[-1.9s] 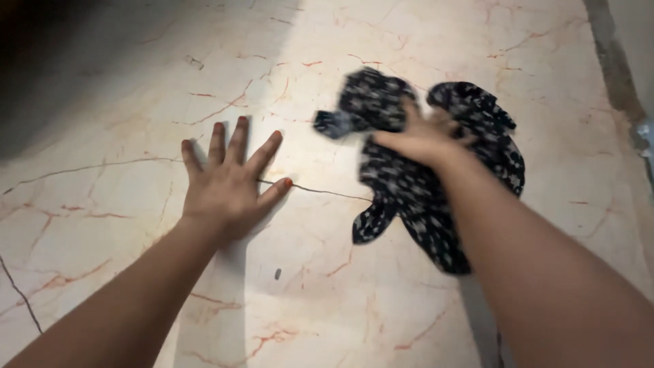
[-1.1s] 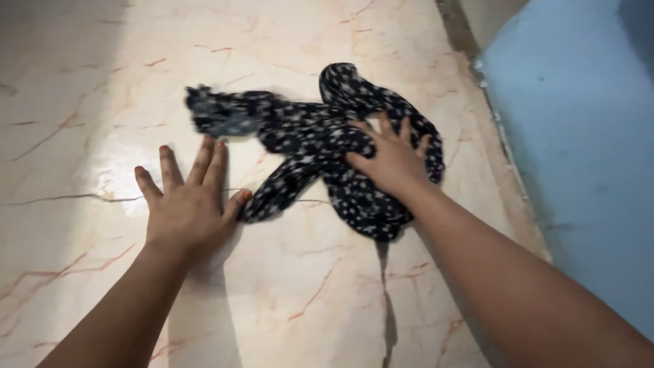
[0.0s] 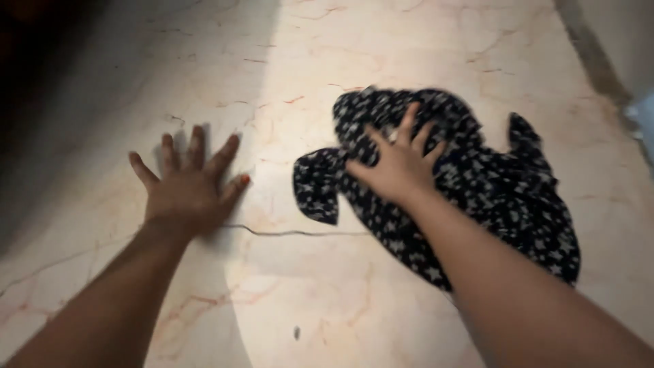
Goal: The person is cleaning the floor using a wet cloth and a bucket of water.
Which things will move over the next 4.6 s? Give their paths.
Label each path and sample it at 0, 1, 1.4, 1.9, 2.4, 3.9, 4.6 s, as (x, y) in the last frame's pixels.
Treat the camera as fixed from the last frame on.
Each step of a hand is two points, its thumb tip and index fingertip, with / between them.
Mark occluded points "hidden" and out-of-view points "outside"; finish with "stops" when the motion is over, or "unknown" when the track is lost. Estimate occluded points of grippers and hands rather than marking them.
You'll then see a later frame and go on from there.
black cloth with white stars: (439, 184) (392, 128) (342, 197) (330, 229) (317, 206) (333, 252) (276, 350)
left hand: (249, 178)/(236, 131) (229, 159)/(202, 106) (218, 156)/(196, 104) (218, 189)/(207, 139) (222, 231)/(204, 174) (169, 261)/(146, 213) (94, 303)/(65, 255)
right hand: (344, 170)/(366, 130) (313, 139)/(323, 97) (268, 282)/(258, 229) (262, 335)/(269, 261) (256, 266)/(254, 205) (279, 233)/(303, 185) outside/(225, 340)

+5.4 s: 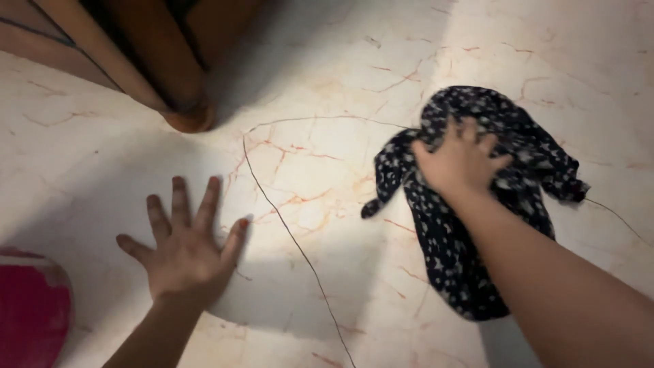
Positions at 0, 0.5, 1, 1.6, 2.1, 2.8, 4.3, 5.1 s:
black cloth with white stars: (475, 184) (310, 198) (460, 183) (350, 135) (362, 235) (541, 213) (514, 217) (495, 269)
left hand: (245, 222)/(213, 176) (211, 227)/(185, 172) (206, 213)/(191, 169) (224, 196)/(206, 152) (254, 196)/(228, 138) (289, 199)/(254, 151) (397, 201)/(391, 157) (405, 202)/(407, 173)
right hand: (416, 144)/(456, 116) (247, 257)/(249, 211) (448, 192)/(474, 158) (277, 142)/(284, 91) (341, 289)/(348, 225) (547, 206)/(582, 189) (505, 236)/(523, 200) (422, 228)/(449, 202)

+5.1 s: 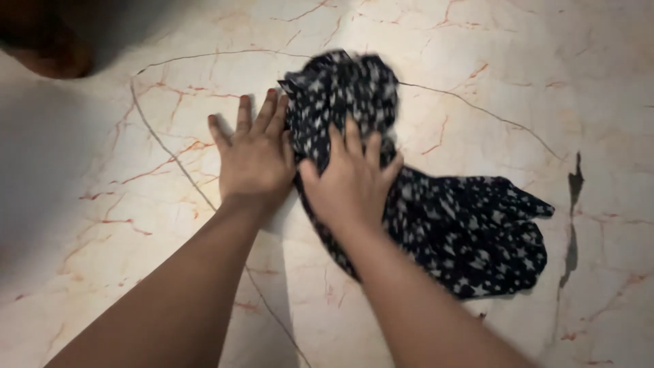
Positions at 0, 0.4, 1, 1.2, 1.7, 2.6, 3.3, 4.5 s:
black cloth with white stars: (399, 194) (447, 148) (608, 250) (575, 262) (501, 290) outside outside hidden
left hand: (289, 136)/(287, 98) (297, 147)/(291, 101) (319, 136)/(314, 94) (369, 162)/(397, 131) (429, 198)/(446, 149) (539, 212)/(554, 148) (397, 307)/(425, 209) unknown
right hand: (313, 164)/(344, 127) (435, 118)/(467, 81) (597, 262)/outside (533, 269)/(592, 251) (443, 292)/(482, 239) outside (539, 357)/(471, 305) unknown

